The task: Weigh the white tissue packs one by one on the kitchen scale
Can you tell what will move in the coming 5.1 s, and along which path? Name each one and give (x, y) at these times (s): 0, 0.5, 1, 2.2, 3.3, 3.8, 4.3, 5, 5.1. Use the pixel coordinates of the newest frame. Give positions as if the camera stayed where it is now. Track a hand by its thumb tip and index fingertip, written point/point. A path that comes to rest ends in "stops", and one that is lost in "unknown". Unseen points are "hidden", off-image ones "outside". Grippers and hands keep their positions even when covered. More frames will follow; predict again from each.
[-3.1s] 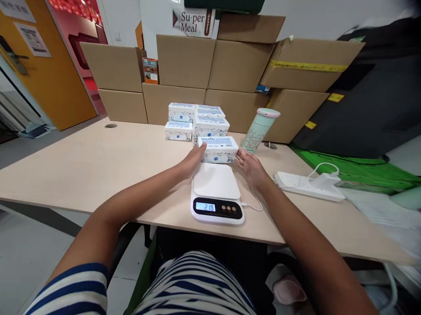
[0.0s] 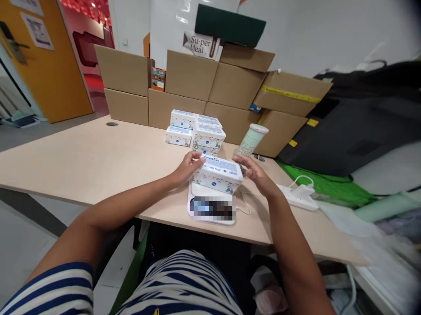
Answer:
white tissue pack: (218, 174) (215, 162) (179, 127) (178, 122) stops
white tissue pack: (209, 136) (209, 136) (209, 136) (209, 135) (212, 174) stops
left hand: (204, 158)/(202, 157) (177, 144)/(185, 151) (166, 146)/(164, 146) (205, 135)/(200, 134) (184, 148)/(193, 149) (194, 156)/(203, 161) (188, 151)/(197, 153) (212, 175)/(195, 147) (213, 180)/(196, 149)
right hand: (245, 170)/(234, 156) (209, 165)/(201, 144) (176, 133)/(172, 116) (210, 145)/(216, 135) (249, 159)/(232, 153) (257, 162)/(248, 157) (260, 162)/(246, 156) (265, 159)/(256, 156) (265, 159)/(257, 156)

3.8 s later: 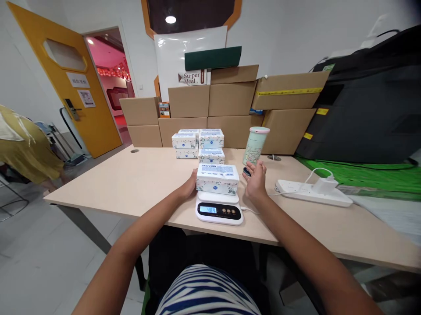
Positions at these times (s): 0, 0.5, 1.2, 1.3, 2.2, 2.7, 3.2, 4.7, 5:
white tissue pack: (218, 179) (218, 179) (219, 177) (220, 177) (170, 165) (185, 156) stops
left hand: (196, 164)/(209, 168) (191, 161)/(202, 162) (213, 178)/(199, 157) (216, 184)/(200, 159) (160, 171)/(165, 160) (182, 162)/(181, 151) (186, 162)/(184, 151) (204, 162)/(206, 159) (204, 156)/(204, 154)
right hand: (261, 161)/(254, 158) (264, 161)/(252, 157) (268, 158)/(261, 156) (268, 158)/(262, 156) (258, 160)/(274, 158) (260, 159)/(279, 153) (263, 159)/(283, 152) (218, 155)/(221, 151) (222, 166)/(224, 157)

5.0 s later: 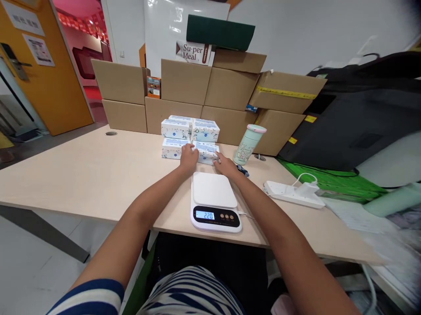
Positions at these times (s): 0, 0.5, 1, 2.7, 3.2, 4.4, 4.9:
white tissue pack: (206, 153) (210, 157) (218, 199) (217, 177) (217, 177) (216, 179) (192, 141)
left hand: (196, 150)/(196, 148) (206, 146)/(204, 149) (207, 189)/(201, 177) (182, 157)/(187, 156) (184, 157)/(192, 157) (210, 181)/(209, 156) (168, 146)/(169, 143)
right hand: (212, 162)/(215, 152) (226, 151)/(224, 146) (232, 221)/(237, 191) (259, 162)/(240, 155) (270, 162)/(247, 152) (221, 194)/(233, 165) (198, 154)/(209, 133)

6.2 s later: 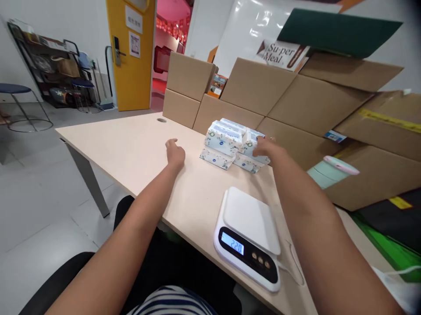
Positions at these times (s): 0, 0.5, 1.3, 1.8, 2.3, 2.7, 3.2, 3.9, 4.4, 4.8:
white tissue pack: (255, 146) (252, 156) (254, 202) (259, 201) (249, 201) (251, 200) (255, 201) (261, 204) (259, 204) (255, 202)
left hand: (179, 150)/(180, 142) (175, 150)/(178, 145) (197, 154)/(200, 155) (231, 164)/(238, 170) (230, 164)/(229, 158) (227, 164)/(245, 170) (231, 163)/(255, 173) (234, 166)/(258, 175) (235, 166)/(258, 180) (234, 166)/(261, 185)
right hand: (251, 153)/(254, 141) (248, 164)/(254, 149) (255, 220)/(249, 181) (331, 186)/(285, 167) (309, 196)/(288, 181) (292, 189)/(271, 178) (298, 189)/(275, 180) (312, 196)/(281, 185) (307, 194)/(279, 184) (301, 192)/(280, 183)

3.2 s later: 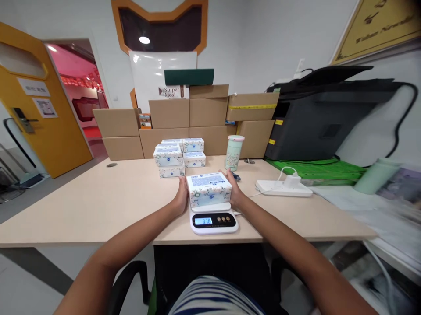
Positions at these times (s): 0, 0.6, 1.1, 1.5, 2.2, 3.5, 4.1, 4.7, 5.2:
white tissue pack: (209, 189) (213, 189) (213, 189) (210, 190) (213, 190) (211, 189) (211, 189) (205, 188) (194, 184)
left hand: (181, 174)/(199, 171) (185, 174)/(203, 172) (186, 174)/(205, 175) (184, 175)/(207, 177) (179, 173)/(187, 169) (177, 171)/(183, 169) (181, 172)/(187, 171) (181, 170)/(181, 167) (193, 184)/(187, 173)
right hand: (225, 168)/(215, 169) (232, 167)/(219, 170) (230, 167)/(217, 170) (226, 168)/(218, 169) (232, 167)/(221, 167) (245, 165)/(229, 164) (246, 164)/(231, 162) (223, 169)/(215, 164) (210, 180)/(204, 176)

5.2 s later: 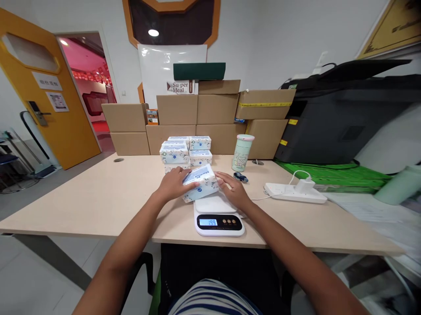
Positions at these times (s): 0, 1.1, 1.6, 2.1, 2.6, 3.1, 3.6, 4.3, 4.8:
white tissue pack: (199, 183) (170, 174) (172, 175) (178, 174) (180, 175) (180, 177) (176, 176) stops
white tissue pack: (201, 157) (201, 157) (201, 157) (201, 157) (201, 157) (205, 160) (206, 166) (211, 164) (213, 194)
left hand: (199, 183)/(192, 172) (173, 176)/(178, 170) (173, 166)/(167, 160) (174, 169)/(166, 164) (185, 174)/(177, 165) (190, 176)/(184, 168) (185, 181)/(180, 171) (180, 175)/(175, 165) (183, 173)/(187, 168)
right hand: (217, 180)/(210, 175) (214, 185)/(212, 173) (215, 185)/(213, 175) (217, 183)/(215, 175) (217, 183)/(217, 174) (211, 167)/(210, 156) (206, 172)/(202, 161) (204, 173)/(197, 152) (203, 204)/(189, 178)

